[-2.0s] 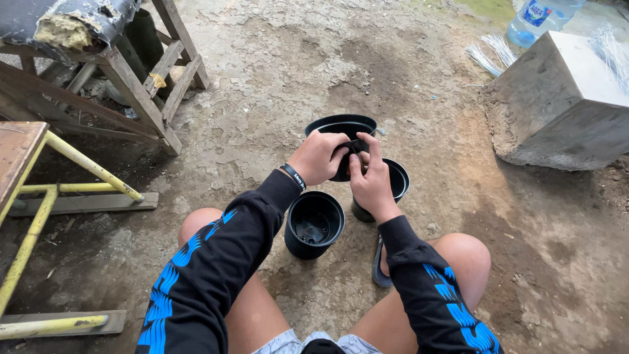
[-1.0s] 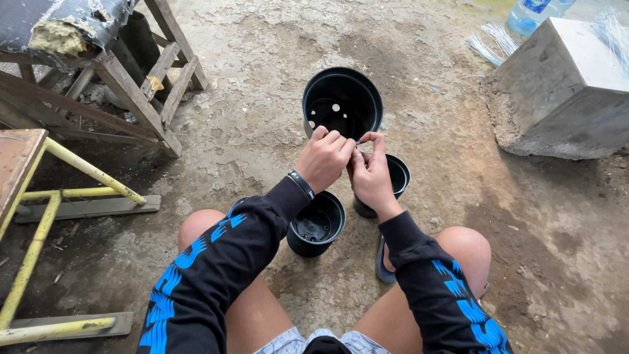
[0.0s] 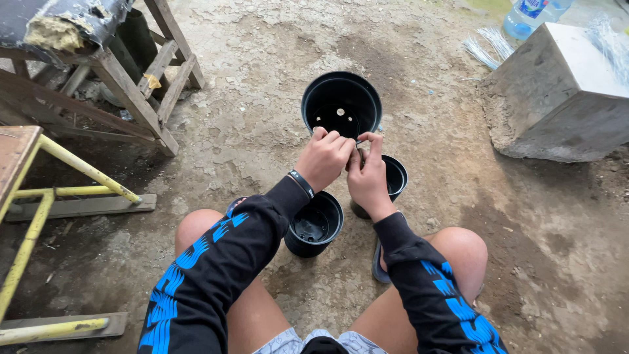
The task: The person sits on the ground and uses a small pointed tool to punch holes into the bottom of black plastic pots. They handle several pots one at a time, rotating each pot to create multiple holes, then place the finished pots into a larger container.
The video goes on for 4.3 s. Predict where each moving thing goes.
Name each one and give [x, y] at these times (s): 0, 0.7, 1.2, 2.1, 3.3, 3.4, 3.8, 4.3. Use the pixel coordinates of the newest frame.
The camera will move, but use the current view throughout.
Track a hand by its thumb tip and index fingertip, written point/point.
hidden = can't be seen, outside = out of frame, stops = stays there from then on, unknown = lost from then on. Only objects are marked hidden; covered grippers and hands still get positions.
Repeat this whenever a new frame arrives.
black plastic pot: [341, 110] [348, 142] [380, 170] [373, 179] stops
black plastic pot: [313, 221] [313, 221] [311, 220] [330, 199] [337, 159] stops
small pointed tool with brown handle: [356, 157] [372, 172] hidden hidden [349, 159] stops
left hand: [347, 150]/[347, 149] [344, 167]/[352, 162] [321, 251]/[321, 246] [335, 194]/[335, 190] [340, 151]/[339, 145] stops
right hand: [353, 150]/[361, 139] [366, 170]/[369, 160] [376, 186]/[388, 168] [346, 180]/[346, 179] [348, 159]/[354, 133] stops

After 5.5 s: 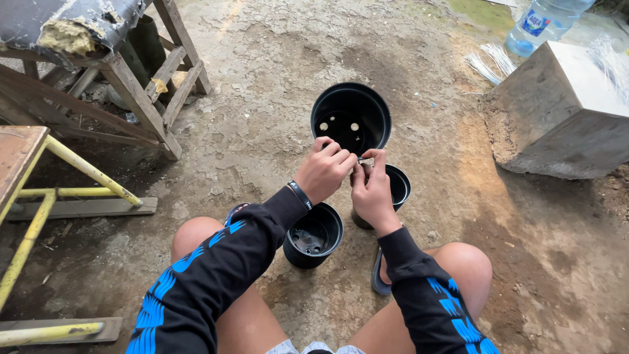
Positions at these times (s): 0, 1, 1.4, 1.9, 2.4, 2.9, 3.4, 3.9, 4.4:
black plastic pot: [351, 122] [348, 120] [350, 143] [366, 166] [369, 171] [330, 137] [336, 154] stops
small pointed tool with brown handle: [361, 171] [365, 168] [369, 173] [400, 170] [415, 168] [376, 172] [363, 169] stops
left hand: [346, 165]/[350, 163] [340, 148]/[345, 148] [351, 165]/[350, 162] [339, 171]/[337, 147] [329, 165]/[333, 161] [347, 160]/[342, 159] [351, 160]/[349, 156] stops
right hand: [355, 167]/[363, 158] [360, 159]/[370, 156] [360, 170]/[362, 154] [393, 170]/[394, 170] [409, 170]/[401, 164] [375, 175]/[381, 145] [363, 168]/[366, 145] [358, 169]/[364, 143] [358, 170]/[364, 143]

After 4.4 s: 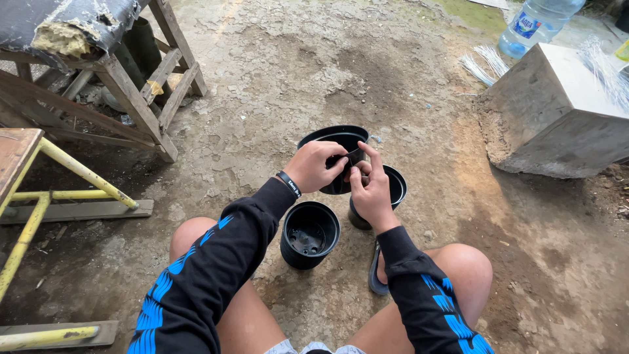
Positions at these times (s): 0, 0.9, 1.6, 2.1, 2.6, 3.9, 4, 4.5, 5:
black plastic pot: [334, 157] [331, 132] [339, 121] [337, 121] [328, 129] [354, 151] [354, 140] [348, 124] [353, 127]
small pointed tool with brown handle: [355, 171] [351, 172] [357, 170] [358, 169] [350, 168] [399, 164] [399, 164] [370, 172] [371, 173]
left hand: [346, 160]/[344, 156] [343, 165]/[338, 164] [346, 165]/[343, 166] [347, 166]/[345, 165] [340, 159]/[338, 158] [318, 152]/[323, 142] [318, 149]/[320, 144] [337, 162]/[346, 160] [342, 165]/[344, 167]
right hand: [354, 170]/[360, 143] [352, 168]/[353, 150] [353, 162]/[359, 154] [355, 161]/[357, 153] [349, 165]/[360, 148] [393, 162]/[386, 153] [391, 164]/[400, 137] [359, 165]/[363, 151] [361, 165]/[365, 162]

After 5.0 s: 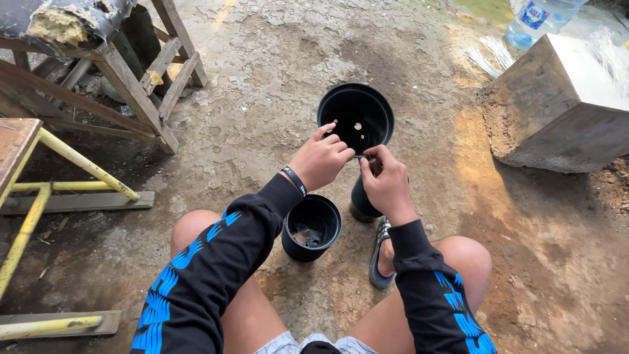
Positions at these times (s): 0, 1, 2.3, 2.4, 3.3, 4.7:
black plastic pot: [355, 119] [356, 116] [345, 146] [345, 149] [342, 144] [348, 114]
small pointed tool with brown handle: [372, 166] [373, 165] [358, 161] stops
left hand: [343, 158]/[345, 160] [340, 152]/[351, 149] [347, 149]/[348, 143] [348, 150]/[349, 144] [348, 151]/[348, 145] [352, 157]/[352, 155]
right hand: [362, 158]/[366, 155] [362, 156]/[366, 143] [355, 163]/[369, 131] [356, 161]/[366, 131] [352, 162]/[360, 131] [357, 154]/[362, 143]

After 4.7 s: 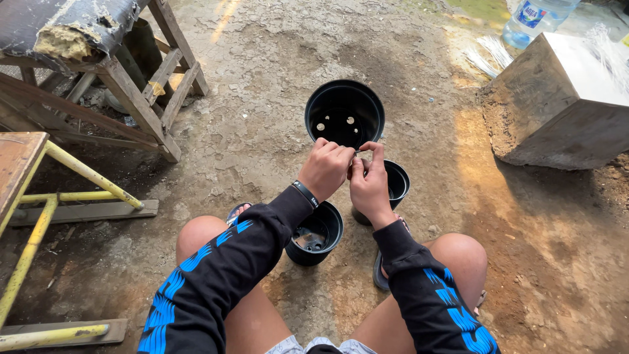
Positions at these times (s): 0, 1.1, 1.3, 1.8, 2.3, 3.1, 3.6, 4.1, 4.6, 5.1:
black plastic pot: [344, 117] [342, 116] [333, 116] [313, 116] [378, 171] [379, 184] [387, 186] stops
black plastic pot: [314, 230] [314, 230] [314, 230] [314, 230] [314, 230] [311, 224] [321, 186] [332, 169] [334, 167] [336, 164]
small pointed tool with brown handle: [357, 165] [357, 164] [358, 163] [366, 170] [389, 180] [367, 184] [352, 186] [358, 163] [351, 167] [352, 167]
left hand: [350, 159]/[349, 158] [349, 160]/[349, 157] [343, 155]/[344, 152] [335, 138]/[335, 138] [364, 205]/[356, 182] [312, 259]/[315, 256] [332, 208]/[336, 192] [337, 157]/[338, 145] [342, 157]/[341, 146] [341, 158]/[341, 150]
right hand: [354, 156]/[359, 146] [356, 157]/[361, 149] [350, 161]/[371, 142] [362, 169]/[374, 139] [384, 183]/[390, 177] [358, 188]/[368, 179] [341, 193]/[340, 185] [360, 162]/[365, 134] [351, 165]/[356, 137] [350, 165]/[355, 138]

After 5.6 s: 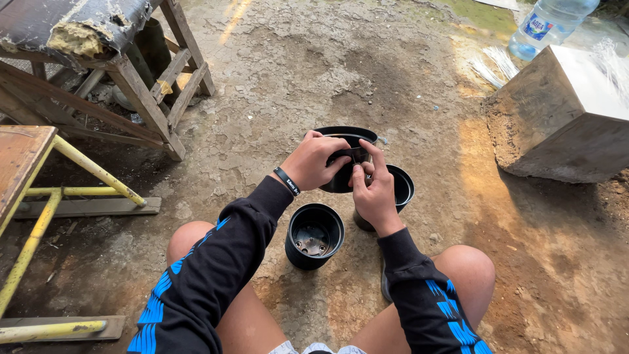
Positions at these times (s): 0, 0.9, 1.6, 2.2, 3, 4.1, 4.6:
black plastic pot: [344, 157] [347, 157] [347, 124] [352, 117] [310, 111] [362, 149] [323, 132]
small pointed tool with brown handle: [358, 168] [357, 168] [361, 172] [364, 171] [367, 166] [401, 163] [374, 170]
left hand: [346, 161]/[348, 154] [347, 161]/[349, 151] [349, 160]/[348, 161] [352, 161]/[353, 160] [328, 131]/[324, 129] [321, 150]/[327, 146] [342, 160]/[335, 161]
right hand: [356, 167]/[360, 140] [357, 167]/[361, 140] [358, 166]/[364, 155] [358, 162]/[366, 154] [362, 168]/[367, 148] [395, 161]/[392, 156] [371, 169]/[374, 141]

